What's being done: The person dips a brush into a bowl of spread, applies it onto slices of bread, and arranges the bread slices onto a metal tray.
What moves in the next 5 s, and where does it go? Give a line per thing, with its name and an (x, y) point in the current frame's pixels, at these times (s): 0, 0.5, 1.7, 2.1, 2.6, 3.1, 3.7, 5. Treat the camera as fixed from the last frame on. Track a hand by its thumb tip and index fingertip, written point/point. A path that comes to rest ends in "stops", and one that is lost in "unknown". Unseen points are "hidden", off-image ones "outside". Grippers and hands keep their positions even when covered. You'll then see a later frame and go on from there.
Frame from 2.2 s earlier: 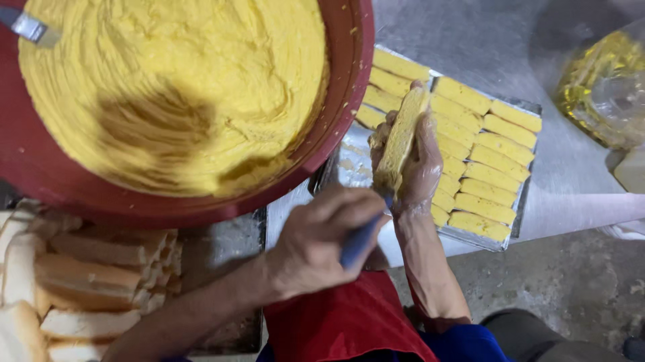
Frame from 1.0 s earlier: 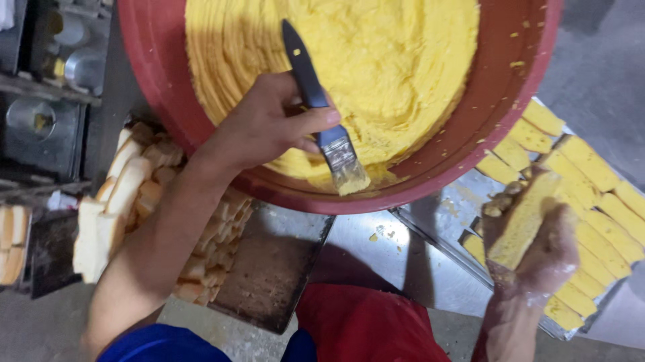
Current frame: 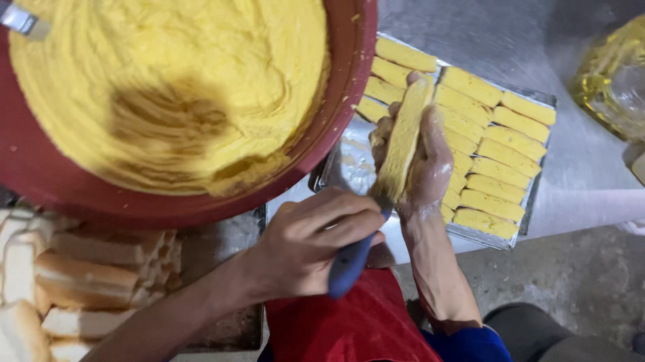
blue-handled brush: (363, 236) (305, 44) (369, 226) (383, 213) (293, 200) (228, 213) (168, 249) outside
bread slice: hidden (245, 175) hidden (468, 170) (501, 175) (382, 125) (243, 157) (243, 157)
left hand: (388, 229)/(387, 215) (325, 42)/(316, 44) (370, 209)/(383, 205) (393, 206)/(400, 193) (324, 202)/(317, 188) (256, 208)/(245, 192) (195, 231)/(182, 228) outside
right hand: (441, 107)/(417, 74) (387, 141)/(361, 119) (417, 139)/(394, 102) (425, 128)/(405, 110) (454, 116)/(434, 96) (346, 122)/(346, 80) (468, 107)/(498, 82) (97, 211)/(55, 127)

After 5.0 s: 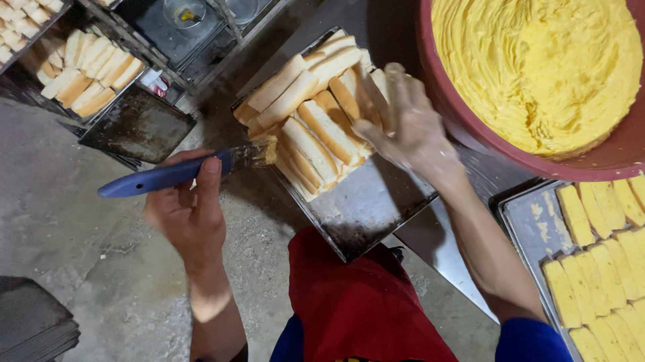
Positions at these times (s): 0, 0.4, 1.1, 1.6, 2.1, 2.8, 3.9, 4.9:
blue-handled brush: (190, 170) (183, 174) (195, 166) (171, 167) (171, 162) (194, 153) (422, 126) (511, 164)
bunch of plain bread slices: (379, 96) (366, 92) (397, 80) (277, 99) (273, 98) (407, 50) (573, 294) (615, 297)
left hand: (211, 160)/(201, 152) (201, 164)/(192, 159) (212, 159)/(206, 153) (188, 158)/(179, 153) (185, 153)/(180, 149) (206, 145)/(203, 142) (413, 126)/(408, 119) (516, 179)/(505, 168)
right hand: (361, 128)/(398, 74) (351, 114)/(373, 82) (392, 69)/(391, 62) (308, 87)/(260, 83) (296, 98)/(250, 71) (413, 77)/(414, 50) (573, 304)/(603, 301) outside/(622, 294)

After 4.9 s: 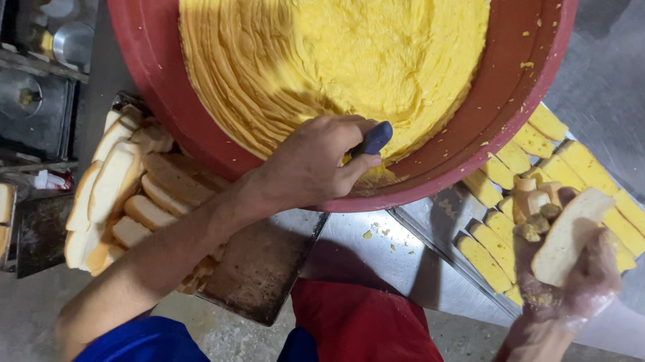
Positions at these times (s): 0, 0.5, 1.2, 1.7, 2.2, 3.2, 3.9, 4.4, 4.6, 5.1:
blue-handled brush: (371, 146) (368, 139) (487, 261) (466, 281) (438, 193) (345, 132) (371, 148) (488, 222) (454, 264) (415, 88)
bread slice: (571, 236) (487, 211) (480, 170) (474, 178) (503, 174) (547, 232) (508, 197) (496, 194) (487, 191) (486, 231)
left hand: (380, 164)/(369, 151) (387, 151)/(386, 130) (507, 248)/(520, 242) (472, 254)/(495, 251) (462, 216)/(463, 197) (363, 155)/(352, 145) (403, 189)/(407, 171) (517, 241)/(524, 232) (472, 268)/(487, 258) (418, 90)/(412, 74)
right hand: (593, 228)/(568, 201) (527, 201)/(493, 173) (509, 183)/(482, 159) (501, 196)/(475, 182) (543, 185)/(519, 152) (599, 228)/(551, 195) (555, 194)/(520, 160) (543, 189)/(509, 160) (527, 195)/(490, 170) (527, 215)/(487, 188)

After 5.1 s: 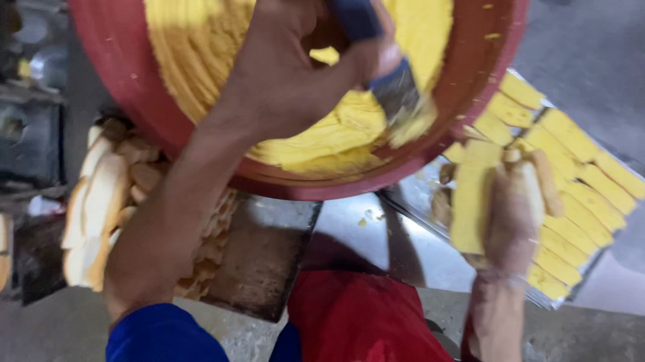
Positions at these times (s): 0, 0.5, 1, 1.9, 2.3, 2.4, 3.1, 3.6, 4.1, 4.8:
blue-handled brush: (378, 52) (289, 101) (493, 175) (478, 110) (475, 262) (455, 277) (434, 287) (436, 193) (322, 138) (497, 306)
bread slice: (475, 196) (507, 173) (487, 177) (477, 181) (493, 169) (496, 176) (486, 178) (462, 191) (503, 203) (510, 200)
left hand: (380, 53)/(374, 38) (308, 131)/(297, 124) (512, 186)/(517, 163) (523, 134)/(523, 130) (467, 238)/(498, 236) (472, 267)/(485, 256) (455, 283)/(467, 267) (467, 178)/(468, 166) (323, 155)/(312, 146) (512, 274)/(529, 276)
right hand: (512, 175)/(473, 153) (538, 180)/(523, 155) (532, 157)/(502, 127) (520, 167)/(485, 145) (533, 153)/(506, 124) (548, 149)/(512, 122) (536, 157)/(501, 130) (504, 167)/(470, 154) (571, 204)/(507, 164) (583, 186)/(516, 153)

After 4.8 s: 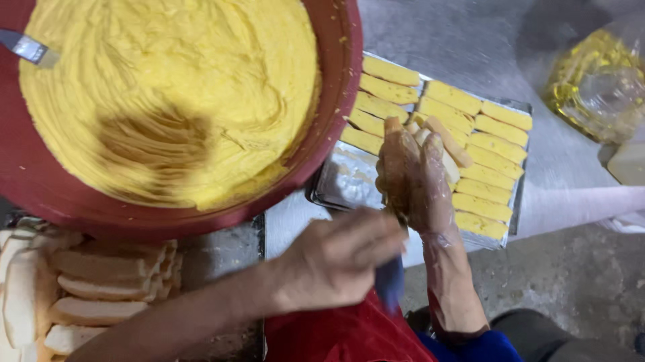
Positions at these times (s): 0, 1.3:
blue-handled brush: (391, 263) (183, 170)
bread slice: (396, 169) (347, 152)
left hand: (395, 232)/(404, 228) (224, 172)/(209, 158)
right hand: (437, 139)/(388, 129) (350, 171)/(364, 112)

